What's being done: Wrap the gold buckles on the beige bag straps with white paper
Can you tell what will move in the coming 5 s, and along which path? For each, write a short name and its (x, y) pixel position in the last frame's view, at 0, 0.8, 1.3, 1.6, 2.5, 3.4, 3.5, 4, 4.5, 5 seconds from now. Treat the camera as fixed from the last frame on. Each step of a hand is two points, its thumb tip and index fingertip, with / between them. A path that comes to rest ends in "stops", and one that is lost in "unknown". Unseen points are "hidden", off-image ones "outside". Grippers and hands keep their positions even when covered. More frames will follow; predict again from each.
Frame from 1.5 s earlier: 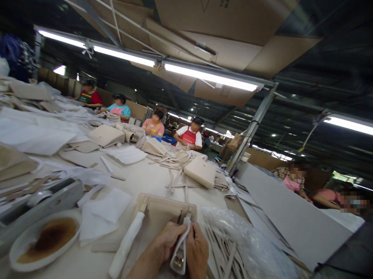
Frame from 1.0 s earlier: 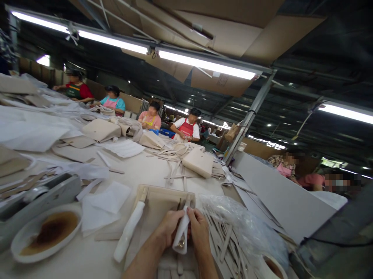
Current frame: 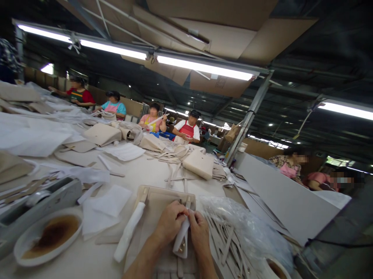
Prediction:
white wrapping paper: (182, 235) (183, 232) (183, 237) (182, 237) (185, 232) (184, 235) (182, 234) (183, 228) stops
left hand: (183, 216)/(189, 219) (181, 198)/(179, 208) (184, 220)/(189, 223) (184, 219)/(185, 224) outside (190, 215)/(185, 217) (190, 214)/(185, 217) (193, 213)/(188, 219) (189, 216)/(187, 220) (189, 217)/(187, 219)
right hand: (189, 210)/(189, 221) (189, 210)/(191, 223) (190, 210)/(189, 222) (189, 211)/(189, 222) (190, 212)/(191, 223) (190, 210)/(189, 221) (189, 210)/(190, 222) (190, 209)/(191, 220) outside outside

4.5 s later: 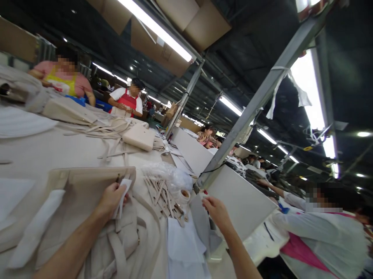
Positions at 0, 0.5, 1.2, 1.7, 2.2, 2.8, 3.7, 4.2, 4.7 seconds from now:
white wrapping paper: (122, 196) (121, 196) (123, 199) (123, 201) (122, 200) (122, 200) (124, 197) (124, 197) (142, 192)
beige strap with gold buckle: hidden hidden hidden (121, 213) (120, 211) (121, 210) (122, 208) (133, 201) (143, 196)
piece of clear tape: hidden (214, 223) (170, 202) (128, 183) (127, 185) (125, 186) (126, 182) hidden hidden
left hand: (126, 186)/(125, 189) (126, 187)/(124, 189) (126, 187)/(123, 190) (130, 185)/(125, 190) (130, 184)/(126, 190) (128, 181)/(125, 187) (125, 183)/(126, 184) (129, 184)/(126, 181) unknown
right hand: (202, 199)/(202, 206) (212, 218)/(217, 227) unknown

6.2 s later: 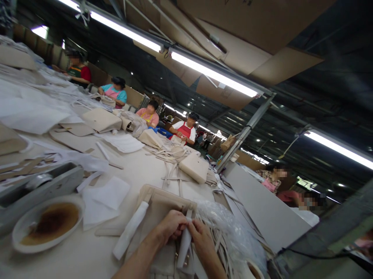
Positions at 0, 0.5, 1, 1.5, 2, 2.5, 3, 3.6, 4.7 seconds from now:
white wrapping paper: (186, 243) (184, 243) (188, 242) (181, 231) (180, 233) (179, 231) (179, 232) (179, 233) (181, 235)
beige strap with gold buckle: (186, 258) (184, 254) (187, 255) (179, 240) (176, 243) (174, 242) hidden hidden hidden
left hand: (189, 222)/(184, 225) (189, 221)/(187, 224) (192, 228)/(185, 221) (183, 226)/(180, 234) (182, 230)/(178, 234) (185, 229)/(179, 237) (183, 228)/(178, 239) (184, 229)/(181, 242) (189, 235)/(179, 241)
right hand: (185, 220)/(185, 229) (190, 217)/(185, 227) (185, 221)/(186, 227) (186, 231)/(181, 225) (180, 229)/(175, 230) (180, 231)/(177, 241) (178, 236)/(175, 235) (183, 233)/(180, 245) (182, 230)/(176, 239)

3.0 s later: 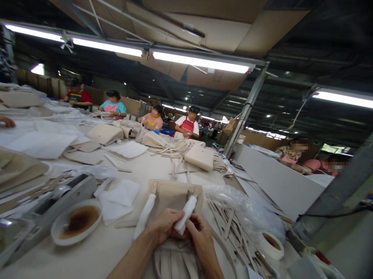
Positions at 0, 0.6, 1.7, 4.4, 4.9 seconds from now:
piece of clear tape: hidden hidden hidden outside (239, 278)
left hand: (188, 210)/(187, 221) (190, 211)/(190, 224) (194, 215)/(188, 223) (191, 219)/(188, 222) (194, 226)/(192, 228)
right hand: (185, 218)/(184, 218) (189, 215)/(189, 226) (188, 212)/(185, 221) outside outside

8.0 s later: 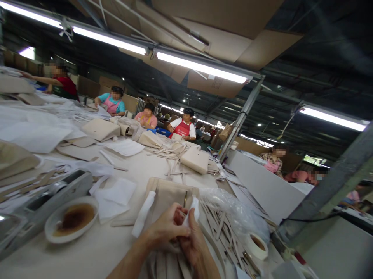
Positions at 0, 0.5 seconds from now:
left hand: (188, 232)/(186, 214) (181, 225)/(179, 226)

